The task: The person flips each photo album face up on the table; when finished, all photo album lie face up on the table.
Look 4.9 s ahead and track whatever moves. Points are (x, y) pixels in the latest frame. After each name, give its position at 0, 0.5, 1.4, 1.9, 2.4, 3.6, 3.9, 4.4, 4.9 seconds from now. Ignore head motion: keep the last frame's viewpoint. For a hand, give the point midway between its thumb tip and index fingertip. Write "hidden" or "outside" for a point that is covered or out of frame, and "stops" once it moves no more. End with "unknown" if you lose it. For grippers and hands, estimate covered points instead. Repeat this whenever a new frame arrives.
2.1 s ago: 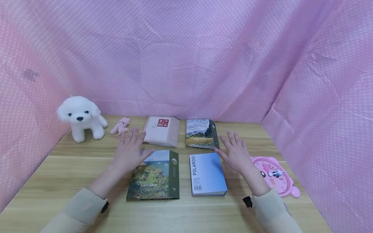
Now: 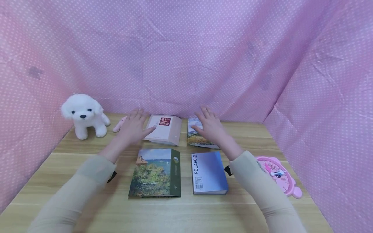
pink photo album with red characters: (164, 129) (164, 129) (165, 129) (165, 127) (166, 128) (170, 123) (172, 122) (173, 121) (168, 122)
left hand: (149, 120) (155, 124) (159, 135) (159, 133) (159, 134) (165, 129) (166, 127) (167, 122) (164, 119)
right hand: (192, 119) (175, 121) (173, 137) (172, 134) (174, 135) (174, 125) (173, 122) (172, 120) (168, 122)

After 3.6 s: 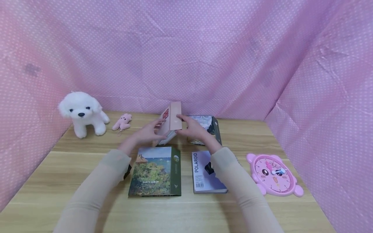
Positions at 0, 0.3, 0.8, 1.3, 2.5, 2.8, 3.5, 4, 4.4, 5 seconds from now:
pink photo album with red characters: (170, 122) (172, 120) (173, 119) (168, 120) (163, 123) (162, 123) (162, 127) (163, 127) (163, 128) (160, 129)
left hand: (164, 127) (166, 126) (167, 121) (164, 118) (156, 116) (153, 118) (148, 125) (148, 126) (147, 127) (144, 130)
right hand: (174, 123) (173, 121) (172, 118) (168, 120) (166, 134) (167, 135) (168, 136) (169, 137) stops

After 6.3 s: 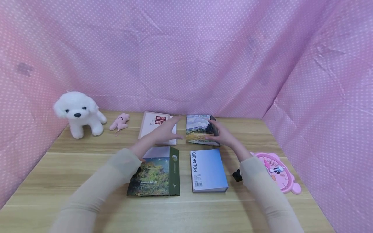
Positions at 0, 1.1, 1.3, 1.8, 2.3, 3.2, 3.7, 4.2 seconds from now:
photo album with wheat field and cypress painting: (202, 130) (202, 129) (201, 129) (202, 127) (204, 127) (208, 125) (207, 124) (204, 123)
left hand: (182, 127) (190, 141) (190, 141) (190, 141) (192, 141) (200, 134) (202, 127) (198, 119)
right hand: (206, 129) (212, 135) (212, 135) (213, 133) (215, 131) (217, 126) (213, 124) (209, 123)

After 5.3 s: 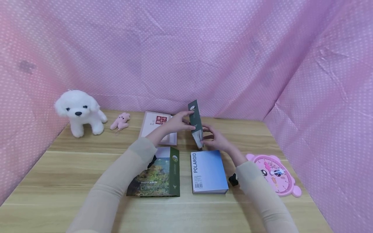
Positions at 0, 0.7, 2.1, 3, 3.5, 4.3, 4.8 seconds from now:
photo album with wheat field and cypress painting: (196, 124) (194, 127) (201, 131) stops
left hand: (193, 119) (187, 121) (191, 132) (184, 131) (177, 134) (166, 146) (163, 155)
right hand: (199, 133) (199, 138) (209, 141) (213, 137) (204, 143) (181, 170) (170, 182)

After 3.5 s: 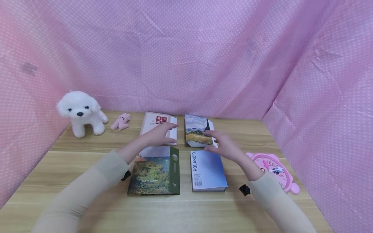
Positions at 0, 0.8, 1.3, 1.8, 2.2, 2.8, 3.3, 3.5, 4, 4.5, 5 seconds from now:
green photo album with coastal painting: (155, 170) (155, 170) (155, 170) (155, 171) (155, 171) (154, 170) (161, 170) (163, 169) (165, 168) (171, 164) (174, 159)
left hand: (176, 134) (166, 145) (163, 154) (162, 155) (161, 156) (160, 155) (162, 151) (163, 149) (165, 146) (166, 141) (167, 137)
right hand: (203, 142) (181, 168) (170, 180) (168, 181) (168, 183) (167, 183) (170, 181) (171, 180) (172, 177) (175, 172) (176, 169)

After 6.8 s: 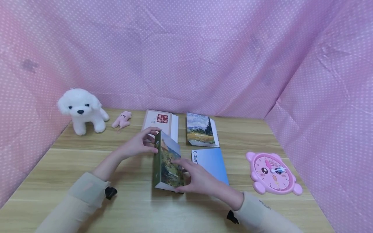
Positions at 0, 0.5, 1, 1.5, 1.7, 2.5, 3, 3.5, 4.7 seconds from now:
green photo album with coastal painting: (168, 162) (165, 164) (157, 164) (153, 167) (152, 168) stops
left hand: (158, 141) (153, 141) (145, 143) (140, 148) (139, 150) (135, 153) (144, 150) (165, 151) (201, 152)
right hand: (170, 177) (166, 178) (161, 181) (160, 184) (160, 184) (160, 188) (175, 180) (199, 170) (221, 174)

